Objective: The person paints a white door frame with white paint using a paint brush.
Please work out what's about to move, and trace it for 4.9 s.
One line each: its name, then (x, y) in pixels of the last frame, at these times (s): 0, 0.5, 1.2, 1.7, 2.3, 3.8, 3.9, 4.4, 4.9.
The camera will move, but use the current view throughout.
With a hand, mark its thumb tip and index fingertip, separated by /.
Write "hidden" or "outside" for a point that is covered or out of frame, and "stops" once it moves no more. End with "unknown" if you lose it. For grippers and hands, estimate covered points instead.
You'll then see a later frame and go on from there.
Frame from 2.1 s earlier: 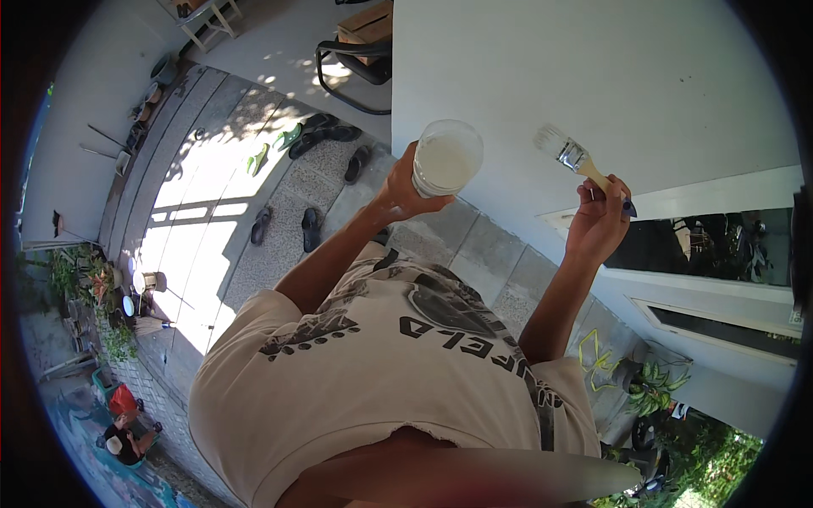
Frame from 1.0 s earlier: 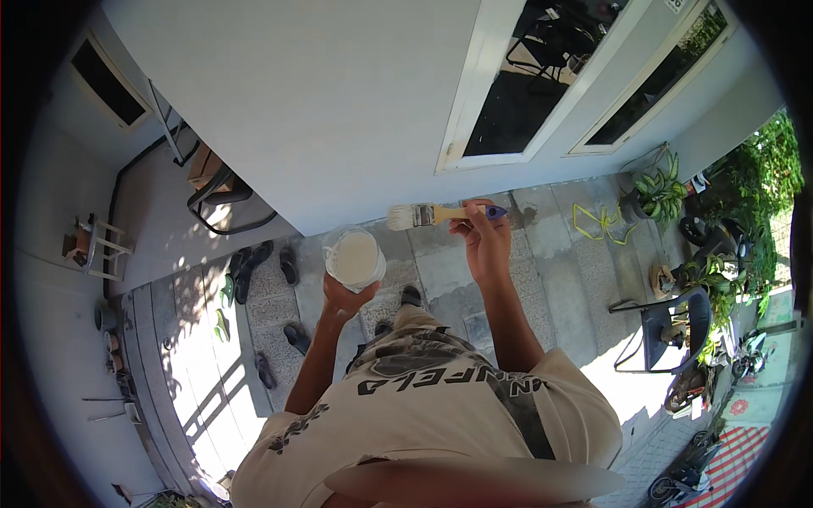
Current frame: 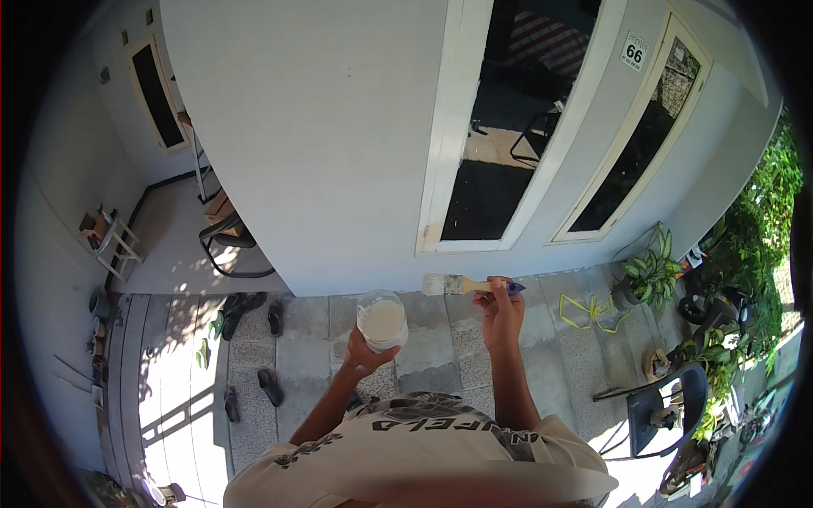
clear plastic cup of white paint: (381, 321) (407, 325) (426, 315) (419, 328) (427, 322) (441, 313) (440, 311) (435, 289) (419, 234)
paint brush with purple-tipped wooden handle: (471, 286) (506, 274) (449, 314) (434, 327) (445, 333) (494, 291) (491, 295) (451, 280) (438, 218)
left hand: (396, 349)/(378, 312) (419, 352)/(397, 313) (440, 347)/(414, 298) (437, 353)/(409, 311) (441, 351)/(416, 307) (453, 342)/(427, 300) (452, 341)/(426, 300) (446, 316)/(427, 277) (425, 263)/(411, 225)
right hand: (496, 281)/(491, 278) (534, 264)/(527, 260) (447, 317)/(452, 302) (434, 335)/(437, 321) (449, 342)/(452, 330) (512, 277)/(515, 276) (511, 282)/(516, 278) (449, 286)/(454, 274) (439, 223)/(445, 214)

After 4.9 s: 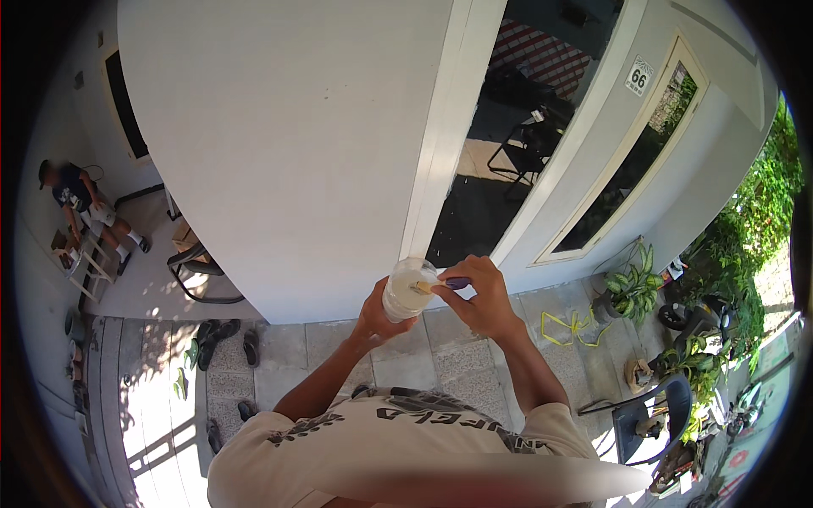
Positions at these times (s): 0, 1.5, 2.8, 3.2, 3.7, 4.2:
clear plastic cup of white paint: (408, 288) (429, 186) (425, 191) stops
paint brush with purple-tipped wooden handle: (434, 286) outside hidden (488, 51) (476, 68) (504, 22)
left hand: (416, 320)/(398, 277) (440, 216)/(423, 183) (444, 215)/(419, 190) (440, 218)/(417, 191) stops
right hand: (436, 290)/(444, 281) outside outside (487, 57)/(486, 51) (480, 68)/(479, 63) (504, 31)/(506, 24)

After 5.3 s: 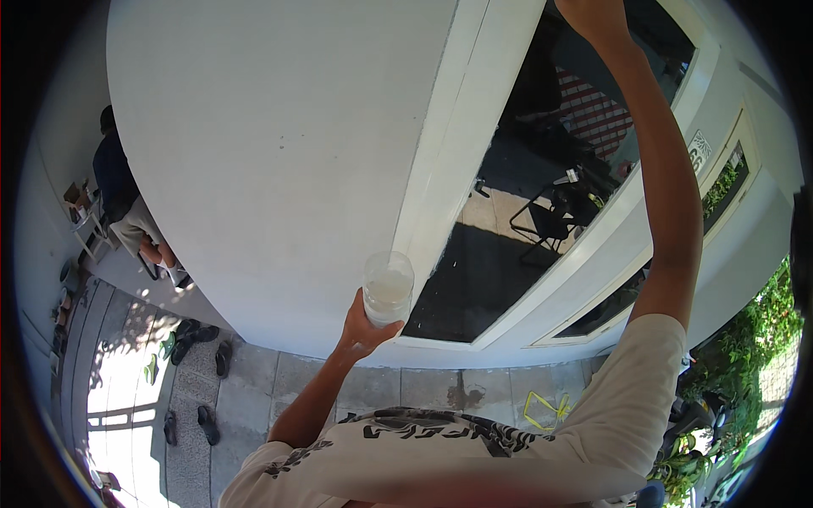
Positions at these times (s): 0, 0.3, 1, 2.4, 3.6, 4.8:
clear plastic cup of white paint: (387, 290) (380, 291) (351, 306) (263, 347) (259, 329) (297, 318)
paint brush with purple-tipped wooden handle: (482, 79) (469, 83) (447, 145) (243, 359) (238, 361) (284, 339)
left hand: (400, 323)/(381, 287) (392, 326)/(374, 286) (362, 342)/(341, 297) (284, 380)/(255, 324) (274, 363)/(251, 317) (307, 351)/(289, 306)
right hand: outside (474, 84)/(474, 75) (463, 140)/(463, 136) (247, 371)/(244, 352) (247, 372)/(240, 362) (284, 351)/(282, 337)

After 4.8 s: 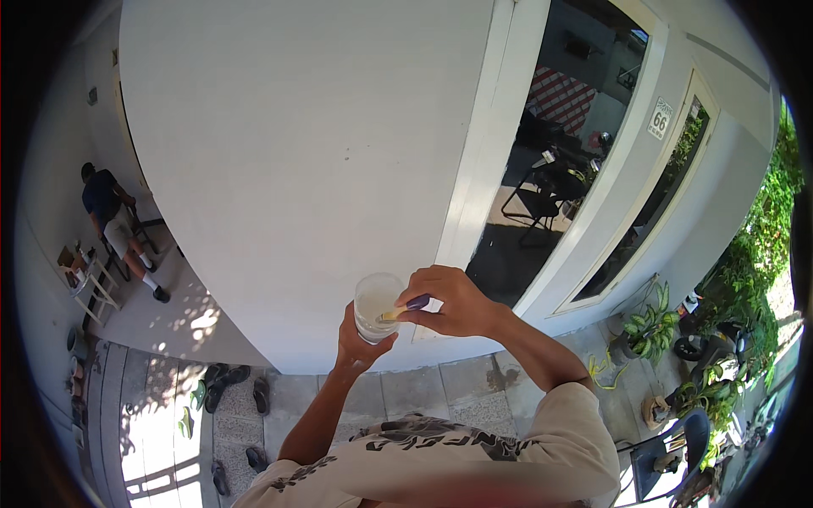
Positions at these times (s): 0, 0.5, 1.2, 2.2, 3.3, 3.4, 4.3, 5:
clear plastic cup of white paint: (379, 307) (425, 265) (429, 249) (414, 246) stops
paint brush with purple-tipped wooden handle: (401, 309) (469, 215) outside outside outside (521, 18) (522, 28) (518, 42)
left hand: (395, 334)/(368, 299) (440, 295)/(416, 259) (443, 277)/(421, 245) (426, 275)/(408, 242) (428, 274)/(408, 245) stops
right hand: (402, 320)/(401, 306) (478, 200)/(479, 200) outside outside outside (516, 18)/(521, 16) (527, 26)/(529, 21) (521, 44)/(525, 40)

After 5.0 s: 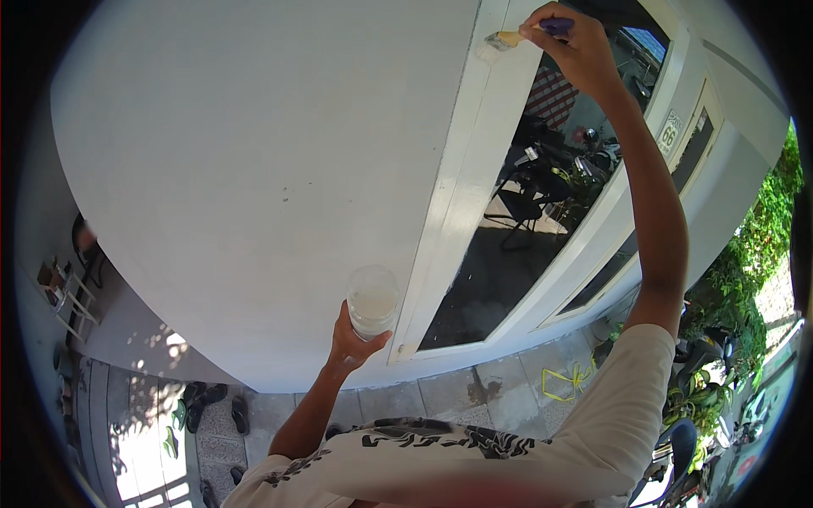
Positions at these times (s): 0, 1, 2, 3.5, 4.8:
paint brush with purple-tipped wooden handle: (517, 37) outside hidden hidden hidden
left hand: (390, 334)/(366, 298) (393, 334)/(369, 298) (391, 334)/(365, 298) (392, 332)/(365, 293) (380, 323)/(353, 287)
right hand: (522, 40)/(527, 34) outside outside outside unknown

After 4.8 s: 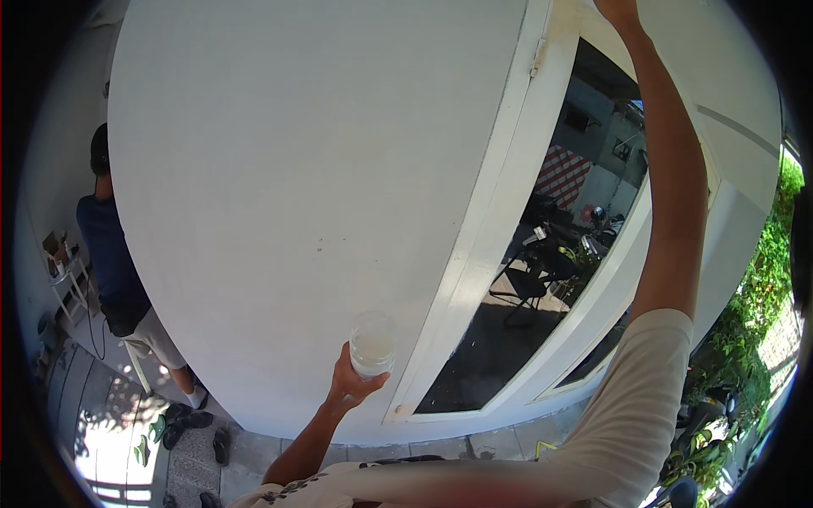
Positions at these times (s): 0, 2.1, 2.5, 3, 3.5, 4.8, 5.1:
clear plastic cup of white paint: (372, 345) (414, 387) (406, 381) (410, 378) (409, 378) (391, 376) (382, 375)
paint brush with purple-tipped wooden handle: hidden (435, 386) (427, 372) (440, 381) (440, 384) (411, 376) (399, 373)
left hand: (387, 375)/(365, 340) (427, 414)/(407, 368) (416, 408)/(393, 365) (417, 408)/(394, 365) (415, 406)/(395, 363) (398, 401)/(384, 359) (386, 400)/(373, 359)
right hand: outside (436, 388)/(438, 382) (430, 373)/(434, 366) (443, 390)/(449, 379) (444, 389)/(449, 380) (415, 380)/(419, 369) (399, 376)/(405, 366)

